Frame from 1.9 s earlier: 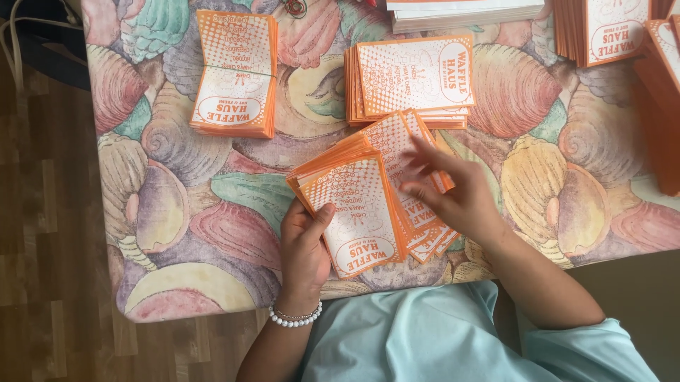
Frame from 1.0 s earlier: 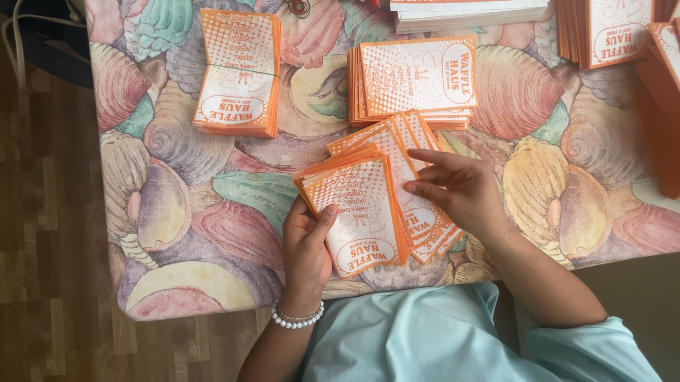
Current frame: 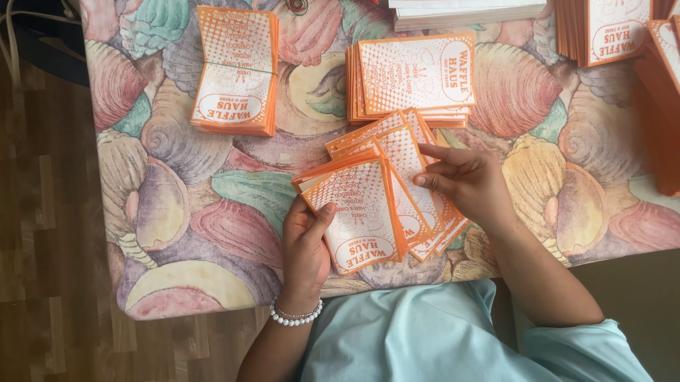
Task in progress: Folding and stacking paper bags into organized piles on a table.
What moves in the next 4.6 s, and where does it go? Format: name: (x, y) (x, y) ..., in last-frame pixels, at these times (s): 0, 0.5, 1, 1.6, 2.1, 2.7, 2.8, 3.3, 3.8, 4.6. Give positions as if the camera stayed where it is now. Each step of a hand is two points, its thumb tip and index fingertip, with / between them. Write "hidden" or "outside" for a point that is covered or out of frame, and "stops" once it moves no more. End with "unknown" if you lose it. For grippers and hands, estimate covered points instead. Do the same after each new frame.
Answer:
right hand: (414, 181)/(419, 148) (409, 190)/(413, 152) (403, 205)/(401, 157) (406, 206)/(405, 160) (404, 208)/(404, 157) (402, 211)/(400, 166) (407, 205)/(407, 162) (409, 194)/(420, 142) (423, 174)/(440, 127) (413, 197)/(420, 158)

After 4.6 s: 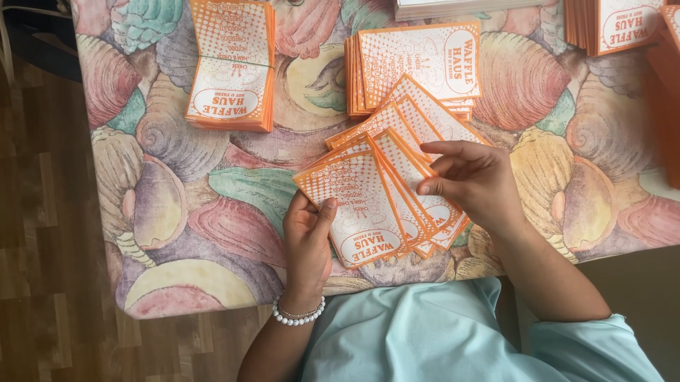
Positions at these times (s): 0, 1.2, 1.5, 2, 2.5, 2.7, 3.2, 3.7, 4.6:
bunch of orange and white paper bags: (355, 204) (352, 203) (351, 204) (347, 201) (364, 195) (395, 189) (394, 199) (415, 212) (461, 258)
left hand: (335, 196)/(330, 180) (332, 197)/(327, 181) (330, 195)/(327, 181) (325, 195)/(324, 182) (342, 197)/(330, 179) (359, 221)/(320, 192) (370, 259)/(334, 207) (373, 279)/(348, 222) (387, 175)/(348, 111)
right hand: (414, 193)/(421, 153) (417, 192)/(416, 145) (431, 158)/(447, 114) (438, 159)/(450, 119) (407, 202)/(422, 135) (412, 184)/(445, 115) (421, 187)/(446, 125) (546, 55)/(603, 15) (609, 54)/(630, 41)

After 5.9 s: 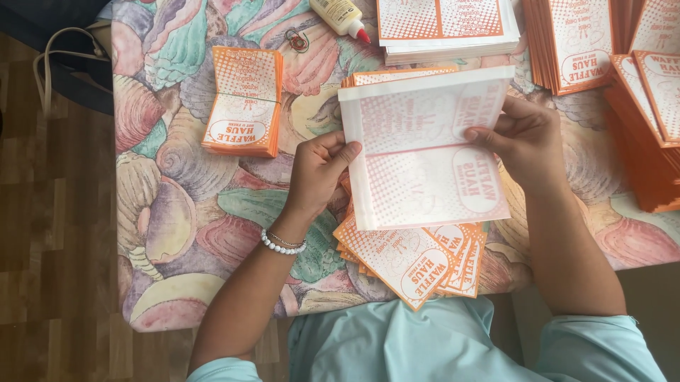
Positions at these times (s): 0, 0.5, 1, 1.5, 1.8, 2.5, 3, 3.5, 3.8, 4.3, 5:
bunch of orange and white paper bags: (412, 255) (412, 255) (412, 255) (412, 255) (412, 255) (420, 236) (415, 241) (386, 251) (335, 230) (374, 228) (443, 228)
unglued folded paper bag: (427, 151) (403, 172) (408, 227) hidden hidden hidden hidden hidden hidden hidden hidden
unglued folded paper bag: hidden (607, 100) (498, 191) (405, 238) (375, 240) hidden hidden hidden hidden hidden hidden
unglued folded paper bag: hidden hidden hidden (600, 242) (479, 258) (399, 242) (409, 262) (397, 275) hidden hidden hidden
left hand: (359, 145)/(366, 137) (337, 151)/(340, 148) (360, 192)/(358, 150) (355, 213)/(366, 210) (340, 201)/(366, 198) (385, 249)/(359, 189) (389, 286)/(362, 213) (395, 296)/(333, 220) (380, 257)/(340, 191) (362, 280)/(293, 192) (404, 232)/(383, 172)
right hand: (467, 135)/(472, 104) (657, 94)/(648, 97) (529, 185)/(527, 170) (580, 229)/(545, 202) (584, 259)/(504, 240) (401, 234)/(424, 169) (398, 227)/(420, 187) (416, 254)/(414, 225) (425, 229)/(374, 202) (424, 222)/(406, 184) (431, 221)/(435, 185)

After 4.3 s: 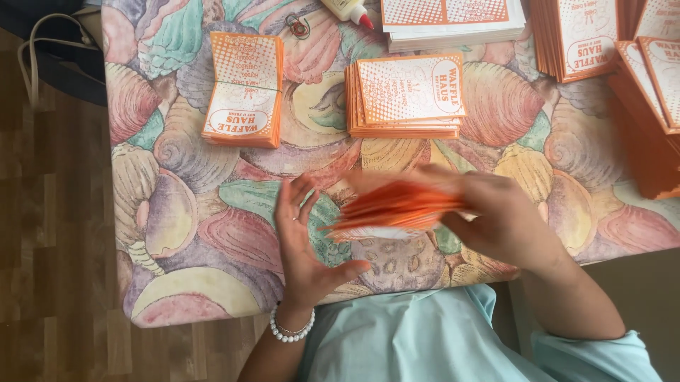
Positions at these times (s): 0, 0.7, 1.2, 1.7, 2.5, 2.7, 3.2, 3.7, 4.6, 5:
bunch of orange and white paper bags: (398, 207) (458, 187) (416, 190) (419, 196) (419, 206) (415, 204) (406, 204) (415, 197) (431, 199) (437, 193)
left hand: (371, 266)/(298, 178) (414, 217)/(394, 155) (401, 223)/(366, 148) (402, 219)/(369, 145) (419, 227)/(381, 162) (408, 223)/(374, 157) (414, 225)/(378, 172) (419, 224)/(374, 149) (422, 234)/(389, 146) (392, 181)/(398, 141)
right hand: (432, 207)/(414, 168) (438, 207)/(443, 170) (427, 221)/(470, 125) (521, 220)/(495, 115) (535, 227)/(488, 125) (527, 234)/(507, 130) (451, 276)/(420, 161) (480, 235)/(459, 135) (477, 236)/(485, 122) (470, 178)/(482, 127)

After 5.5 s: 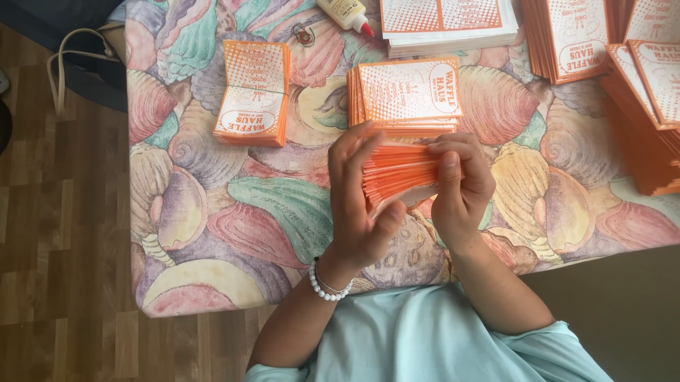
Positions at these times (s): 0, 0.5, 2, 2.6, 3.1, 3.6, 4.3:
bunch of orange and white paper bags: (404, 172) (397, 188) (410, 160) (397, 105) (419, 113) stops
stack of orange and white paper bags: (405, 95) (405, 95) (414, 101) (404, 61) (417, 70) (418, 69) (415, 61)
left hand: (398, 194)/(387, 129) (424, 266)/(354, 135) (362, 139)/(355, 123) (389, 107)/(359, 64) (422, 136)/(363, 51) (420, 146)/(356, 52) (414, 142)/(369, 57)
right hand: (456, 154)/(430, 145) (457, 173)/(432, 164) (404, 96)/(402, 83) (448, 85)/(426, 60) (502, 95)/(456, 28) (510, 106)/(468, 27) (517, 72)/(454, 30)

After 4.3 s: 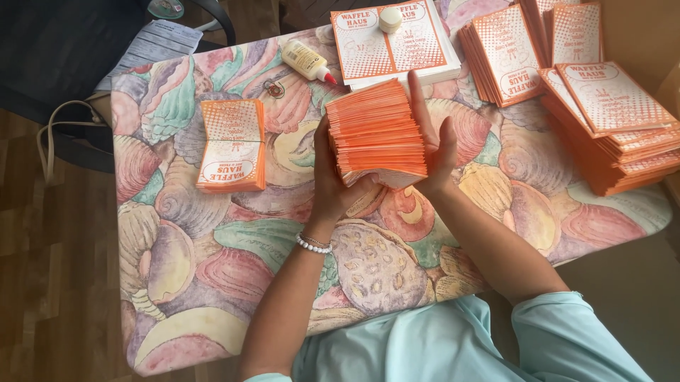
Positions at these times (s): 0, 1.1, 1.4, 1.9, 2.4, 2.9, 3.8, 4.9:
bunch of orange and white paper bags: (379, 151) (365, 152) (345, 157) (345, 159) (348, 155) (377, 155) (376, 159) (383, 145)
stack of orange and white paper bags: (370, 106) (356, 113) (350, 107) (348, 112) (339, 122) (370, 119) (363, 125) (374, 117)
left hand: (379, 175)/(330, 107) (378, 171)/(348, 138) (377, 170)/(345, 134) (378, 161)/(336, 107) (361, 161)/(342, 104) (366, 151)/(346, 111) (359, 127)/(355, 122) (381, 154)/(357, 113)
right hand: (454, 108)/(399, 78) (383, 161)/(358, 84) (346, 156)/(334, 110) (348, 155)/(332, 111) (347, 166)/(342, 98) (390, 157)/(372, 102) (378, 126)/(372, 112) (421, 144)/(402, 83)

